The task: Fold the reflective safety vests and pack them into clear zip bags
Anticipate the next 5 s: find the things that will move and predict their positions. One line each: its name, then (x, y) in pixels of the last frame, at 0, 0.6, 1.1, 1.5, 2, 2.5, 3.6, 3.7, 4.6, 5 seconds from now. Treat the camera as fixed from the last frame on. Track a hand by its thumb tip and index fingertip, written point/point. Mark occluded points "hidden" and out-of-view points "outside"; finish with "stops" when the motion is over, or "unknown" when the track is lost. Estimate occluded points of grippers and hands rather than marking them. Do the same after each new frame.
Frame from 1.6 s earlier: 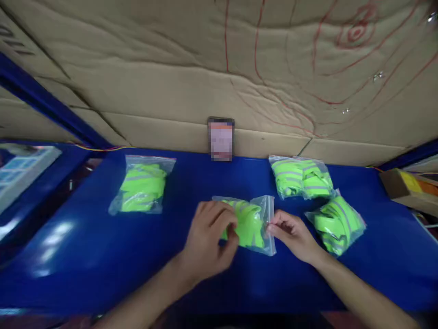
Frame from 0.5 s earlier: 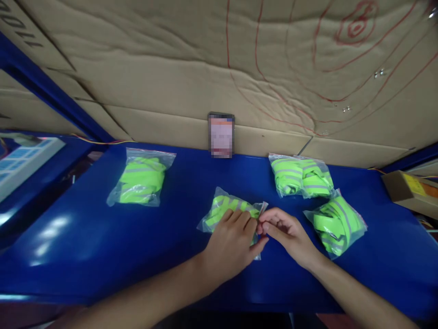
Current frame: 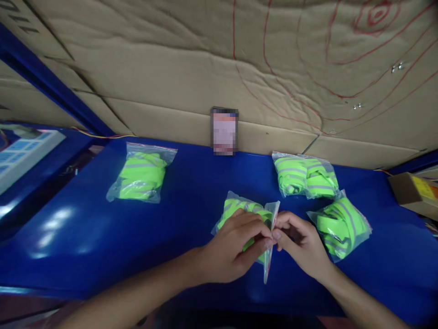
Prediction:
clear zip bag: (248, 219) (245, 213) (246, 205) (246, 204) (261, 208) (266, 204) (262, 218) (265, 219) (266, 215) (266, 219)
neon green reflective strap vest: (243, 214) (239, 208) (239, 203) (241, 203) (257, 207) (259, 206) (258, 220) (261, 220) (263, 217) (266, 220)
left hand: (273, 244)/(271, 250) (272, 239)/(260, 243) (262, 224)/(259, 230) (264, 229)/(259, 237) (257, 216)/(255, 205) (257, 230)/(259, 187) (256, 246)/(256, 207) (255, 243)/(258, 208) (258, 243)/(265, 211) (254, 233)/(268, 217)
right hand: (271, 232)/(273, 234) (267, 232)/(267, 238) (267, 225)/(268, 231) (266, 229)/(267, 235) (283, 208)/(286, 217) (278, 218)/(282, 204) (269, 230)/(263, 213) (271, 226)/(264, 207) (270, 232)/(264, 206) (263, 230)/(265, 204)

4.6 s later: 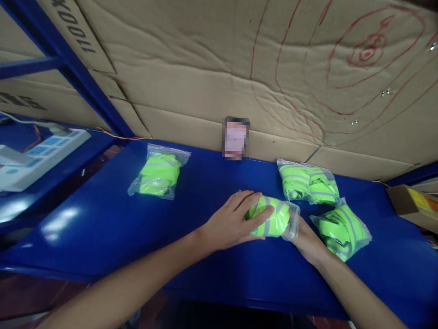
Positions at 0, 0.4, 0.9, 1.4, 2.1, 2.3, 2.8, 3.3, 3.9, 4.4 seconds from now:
clear zip bag: (270, 217) (270, 221) (237, 190) (189, 174) (173, 197) stops
neon green reflective strap vest: (269, 217) (271, 220) (282, 199) (272, 198) (270, 231) (273, 233) (270, 227) (273, 229) (273, 243) (271, 250)
left hand: (264, 240)/(271, 211) (260, 232)/(274, 216) (236, 200)/(239, 176) (193, 181)/(186, 146) (261, 211)/(256, 200) (256, 203)/(246, 209) (233, 202)/(240, 203) (254, 228)/(261, 205) (260, 206)/(260, 209) (266, 226)/(264, 196)
right hand: (275, 230)/(269, 208) (269, 228)/(270, 206) (292, 204)/(288, 200) (282, 207)/(289, 200) (284, 215)/(279, 194) (270, 220)/(277, 199) (284, 213)/(284, 194) (275, 218)/(268, 204) (271, 234)/(270, 207) (281, 220)/(276, 199)

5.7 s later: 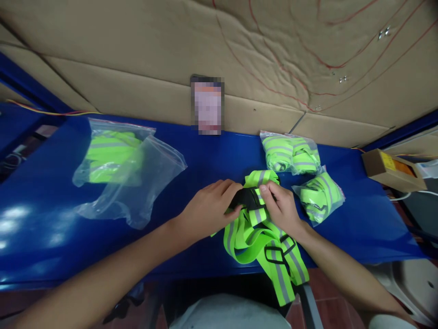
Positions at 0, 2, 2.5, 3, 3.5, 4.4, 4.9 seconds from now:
neon green reflective strap vest: (259, 228) (234, 183) (240, 200) (251, 234) (267, 229) (264, 234) (258, 244)
right hand: (262, 188)/(270, 203) outside/(432, 176) unknown

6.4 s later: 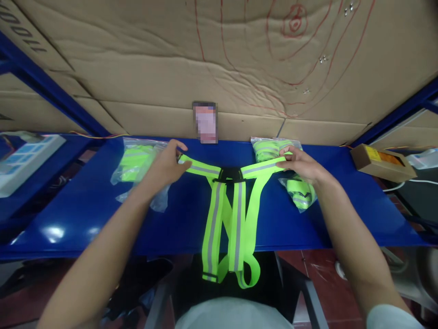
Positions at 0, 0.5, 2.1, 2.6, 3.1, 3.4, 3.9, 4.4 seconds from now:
neon green reflective strap vest: (232, 207) (229, 209) (255, 188) (229, 196) (202, 206) (222, 198) (221, 203) (224, 200)
right hand: (277, 166)/(282, 156) (263, 167)/(268, 155) (252, 76)/(247, 99) (251, 137)/(248, 136) (251, 169)/(249, 165) (253, 170)/(252, 167) (254, 172)/(253, 166) (252, 165)/(252, 165)

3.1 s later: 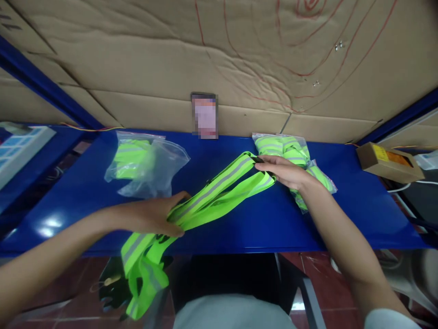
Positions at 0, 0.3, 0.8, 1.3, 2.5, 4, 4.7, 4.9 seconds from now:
neon green reflective strap vest: (202, 207) (222, 198) (222, 202) (225, 200) (240, 212) (235, 218) (238, 221) (239, 222)
left hand: (181, 235)/(190, 206) (220, 230)/(225, 195) (243, 217)/(239, 190) (250, 216)/(236, 183) (253, 221)/(259, 220) (244, 210)/(252, 211) (249, 230)/(253, 227) (249, 230)/(254, 227)
right hand: (254, 168)/(252, 163) (256, 168)/(255, 165) (257, 171)/(256, 163) (254, 163)/(254, 163) (243, 164)/(244, 158) (238, 176)/(226, 172) (239, 198)/(235, 183) (240, 203)/(240, 190)

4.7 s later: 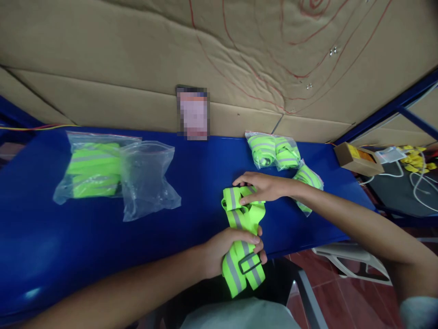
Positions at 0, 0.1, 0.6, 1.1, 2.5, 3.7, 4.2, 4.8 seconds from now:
neon green reflective strap vest: (243, 232) (243, 233) (240, 221) (239, 232) (242, 215) (242, 204) (236, 201) (234, 199)
left hand: (259, 242)/(260, 236) (259, 242)/(260, 236) (251, 221)/(255, 216) unknown
right hand: (240, 206)/(232, 188) (241, 211)/(238, 196) (234, 186)/(232, 171) (245, 207)/(220, 194) (240, 188)/(242, 178) (252, 187)/(242, 166) (238, 193)/(229, 175) (241, 192)/(220, 181)

